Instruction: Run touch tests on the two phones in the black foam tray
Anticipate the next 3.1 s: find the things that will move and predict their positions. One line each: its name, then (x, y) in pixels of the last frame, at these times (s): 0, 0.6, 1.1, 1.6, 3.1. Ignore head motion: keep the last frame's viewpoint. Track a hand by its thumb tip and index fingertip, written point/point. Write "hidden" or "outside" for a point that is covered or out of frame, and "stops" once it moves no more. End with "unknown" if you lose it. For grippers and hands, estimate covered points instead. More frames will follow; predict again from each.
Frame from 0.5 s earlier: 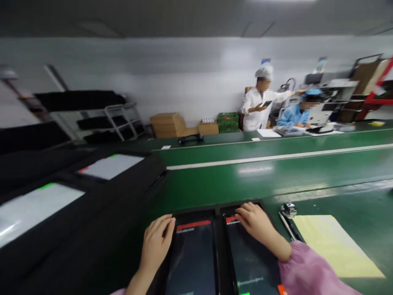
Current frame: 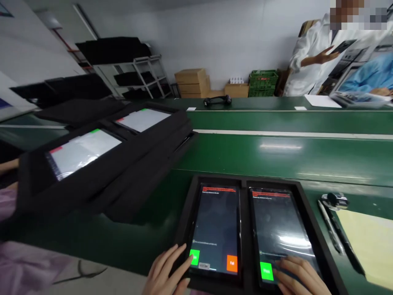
left hand: (180, 279)/(192, 257) (196, 212)/(202, 204) (203, 196)/(204, 202) (203, 194)/(208, 196) (227, 211)/(226, 196)

